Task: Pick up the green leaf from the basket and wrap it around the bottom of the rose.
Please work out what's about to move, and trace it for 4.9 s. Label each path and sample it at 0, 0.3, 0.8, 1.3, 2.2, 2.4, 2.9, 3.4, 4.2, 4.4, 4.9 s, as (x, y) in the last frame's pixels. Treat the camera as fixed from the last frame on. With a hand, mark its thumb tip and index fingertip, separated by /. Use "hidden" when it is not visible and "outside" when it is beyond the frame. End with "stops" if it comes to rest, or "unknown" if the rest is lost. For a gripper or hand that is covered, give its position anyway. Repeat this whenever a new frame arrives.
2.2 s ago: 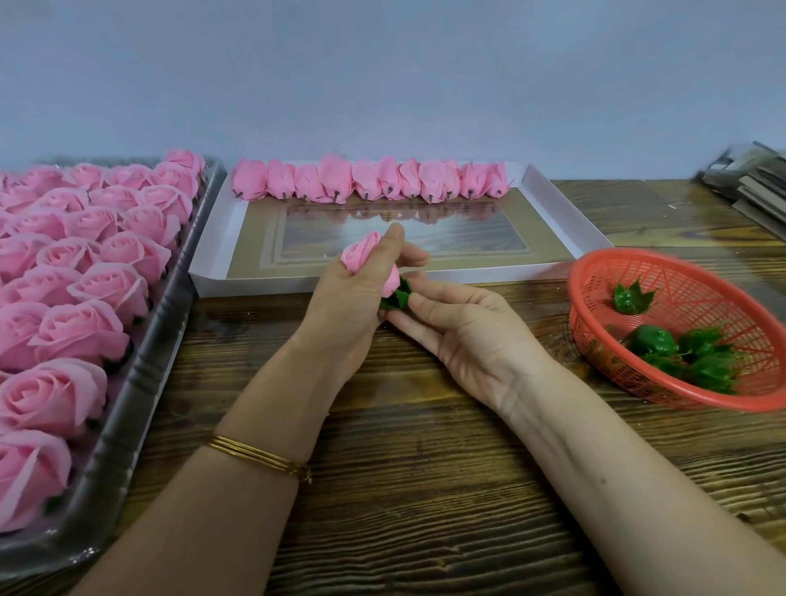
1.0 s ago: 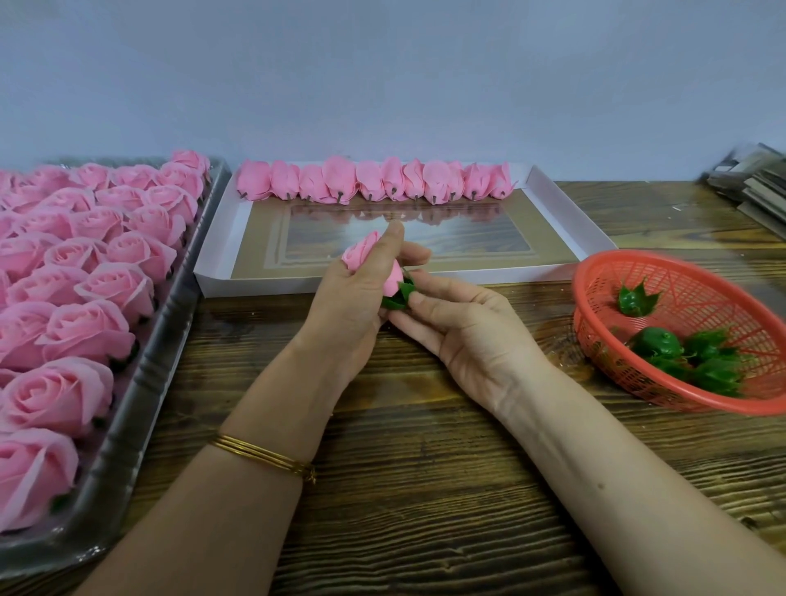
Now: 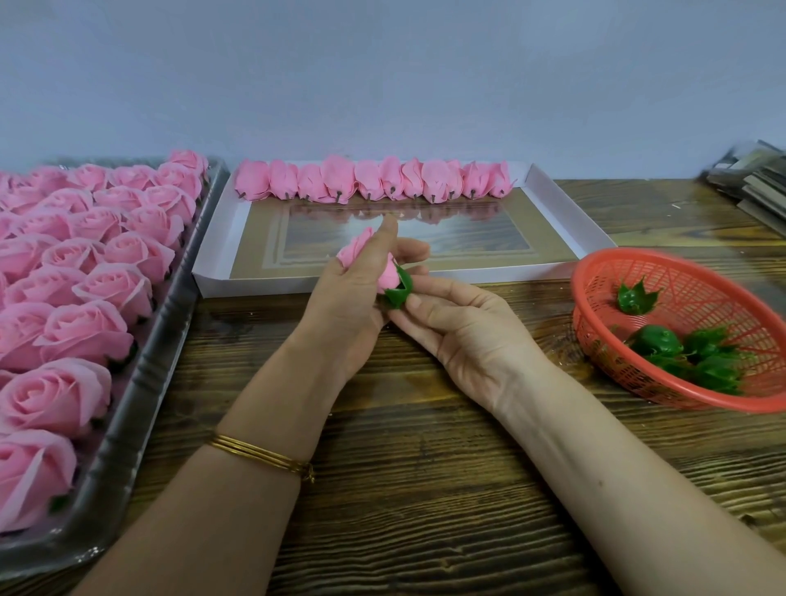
pink rose head: (362, 256) (366, 256) (380, 259) (377, 258) (375, 257) (372, 255) (366, 256) (372, 255) (372, 256) (373, 256) (378, 257)
left hand: (396, 219)/(426, 245) (399, 219)/(428, 249) (425, 235)/(442, 267) (420, 237)/(441, 258) (418, 232)/(444, 261) (413, 226)/(442, 257) (398, 219)/(434, 247) (409, 227)/(443, 261) (411, 229)/(440, 243) (411, 231)/(441, 243) (419, 236)/(444, 253)
right hand: (402, 308)/(395, 287) (406, 304)/(399, 291) (407, 300)/(394, 291) (409, 303)/(392, 286) (402, 304)/(394, 286) (401, 303)/(393, 288) (402, 300)/(390, 293) (400, 301)/(393, 288) (404, 300)/(387, 289) (397, 309)/(391, 285) (389, 316)/(408, 285)

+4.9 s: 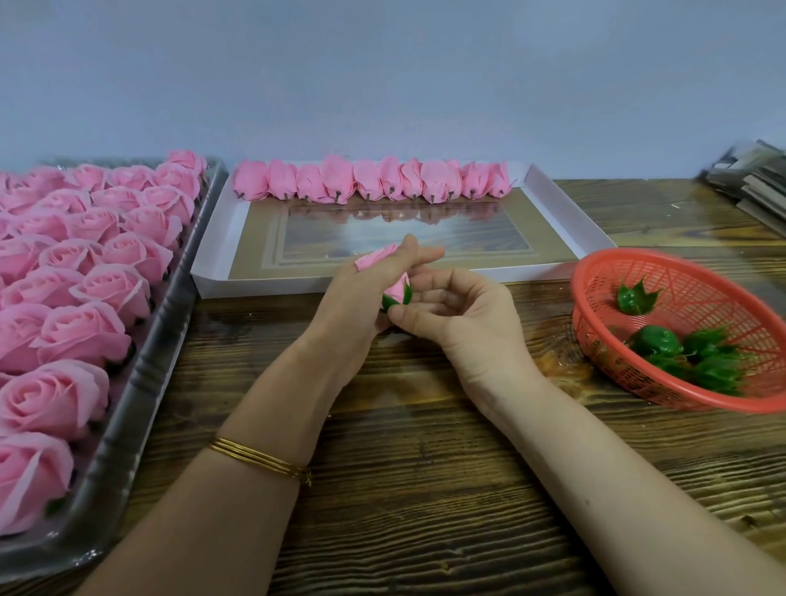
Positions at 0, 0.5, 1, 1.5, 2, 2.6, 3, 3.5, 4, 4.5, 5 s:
pink rose head: (377, 258) (374, 255) (381, 259) (384, 257) (419, 249) (394, 265) (397, 264) (411, 279) (413, 277) (428, 289) (438, 298)
left hand: (418, 236)/(444, 253) (413, 234)/(445, 250) (426, 240)/(449, 251) (427, 248)/(450, 251) (444, 277)/(436, 260) (443, 282)/(448, 272) (437, 271)/(438, 270) (448, 284)/(451, 279) (447, 288)/(453, 273) (470, 293)/(463, 296) (454, 303)/(464, 299)
right hand: (388, 317)/(407, 286) (392, 311)/(386, 285) (391, 317)/(393, 280) (391, 316)/(396, 284) (413, 287)/(423, 268) (397, 314)/(399, 271) (398, 320)/(394, 276) (424, 261)/(428, 249) (412, 282)/(412, 259) (435, 248)/(428, 238) (402, 268)/(388, 275)

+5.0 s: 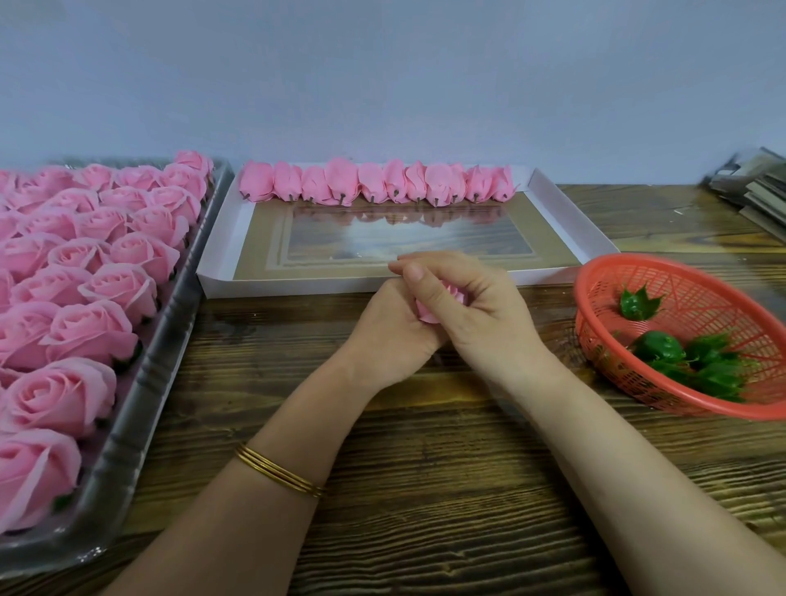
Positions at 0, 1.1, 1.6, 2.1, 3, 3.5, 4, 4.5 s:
left hand: (458, 306)/(468, 302) (489, 331)/(467, 333) (490, 348)/(474, 339) (481, 350)/(472, 332) (487, 355)/(465, 338) (484, 343)/(458, 335) (483, 346)/(464, 337) (480, 349)/(468, 332)
right hand: (407, 271)/(393, 278) (488, 223)/(436, 244) (433, 298)/(409, 282) (422, 327)/(401, 286) (431, 326)/(405, 295) (454, 260)/(420, 275) (443, 280)/(427, 276) (419, 320)/(410, 296)

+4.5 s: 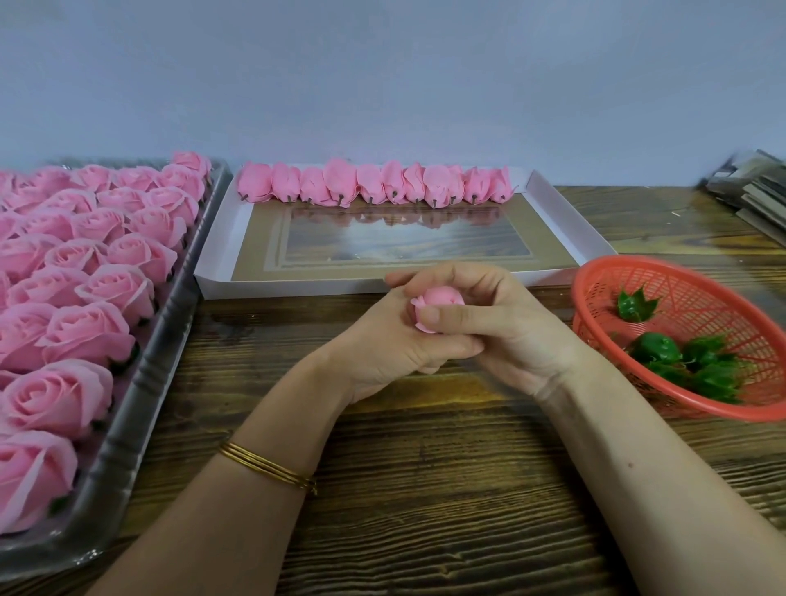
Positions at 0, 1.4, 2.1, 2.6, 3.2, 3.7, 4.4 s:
pink rose head: (437, 302) (429, 296) (427, 290) (433, 293) (431, 292) (426, 300) (423, 291)
left hand: (478, 350)/(466, 334) (473, 328)/(462, 319) (450, 321)/(454, 308) (455, 305)/(461, 313) (459, 314)/(461, 317) (462, 318)/(459, 308) (464, 315)/(464, 304)
right hand: (417, 321)/(407, 297) (447, 259)/(411, 261) (396, 301)/(399, 273) (403, 283)/(399, 272) (391, 311)/(398, 270) (414, 304)/(415, 283) (441, 257)/(406, 266)

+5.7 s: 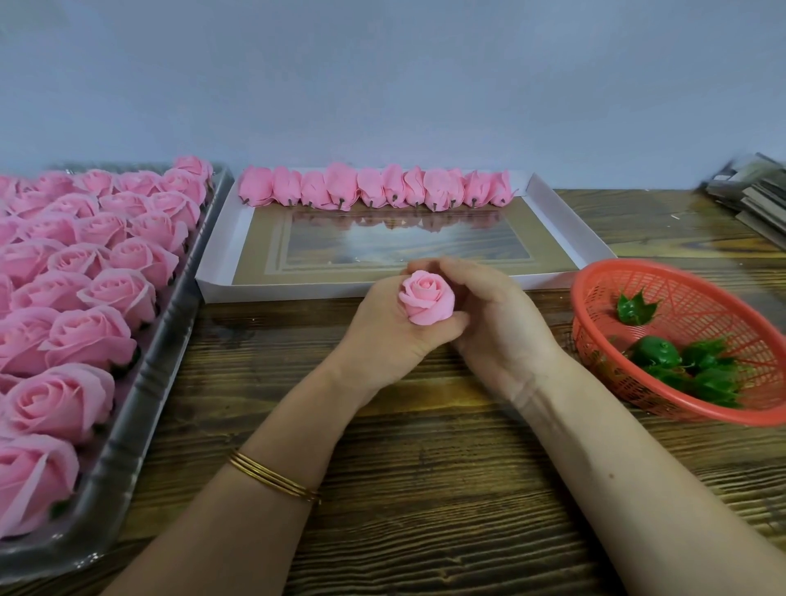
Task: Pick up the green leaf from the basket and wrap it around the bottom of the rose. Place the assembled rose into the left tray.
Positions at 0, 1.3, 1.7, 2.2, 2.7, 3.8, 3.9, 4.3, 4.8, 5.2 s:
pink rose head: (426, 297) (407, 275) (410, 273) (413, 256) (409, 274) hidden hidden hidden hidden hidden
left hand: (467, 321)/(469, 303) (455, 292)/(427, 280) (455, 294)/(434, 272) (450, 266)/(402, 182) (439, 267)/(421, 237) (416, 284)/(406, 272) (414, 285)/(406, 274) (409, 285)/(402, 284) (411, 290)/(393, 298) (398, 286)/(396, 292)
right hand: (436, 265)/(408, 270) (415, 317)/(392, 301) (418, 318)/(384, 298) (415, 306)/(396, 281) (392, 321)/(399, 312) (389, 329)/(398, 287) (390, 330)/(403, 288) (381, 334)/(399, 293) (374, 330)/(392, 285) (373, 335)/(386, 287)

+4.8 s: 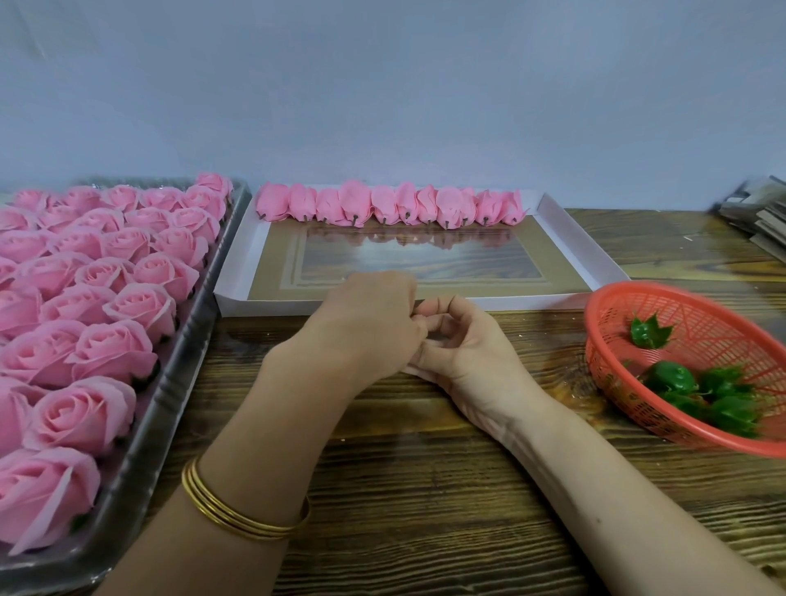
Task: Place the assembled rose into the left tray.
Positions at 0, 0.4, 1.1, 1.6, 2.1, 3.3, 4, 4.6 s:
pink rose head: hidden hidden (384, 288) (280, 130) (182, 97) (159, 166) hidden hidden
green leaf calyx: hidden hidden hidden (291, 182) (193, 137) (171, 177) hidden hidden
left hand: (425, 309)/(408, 317) (412, 305)/(410, 311) (404, 287)/(395, 301) (321, 145)/(311, 163) (223, 121)/(207, 130) (176, 170)/(179, 174) (185, 192)/(191, 193) (187, 189)/(189, 187)
right hand: (388, 349)/(407, 304) (388, 354)/(400, 306) (397, 343)/(396, 322) (404, 342)/(393, 326) stops

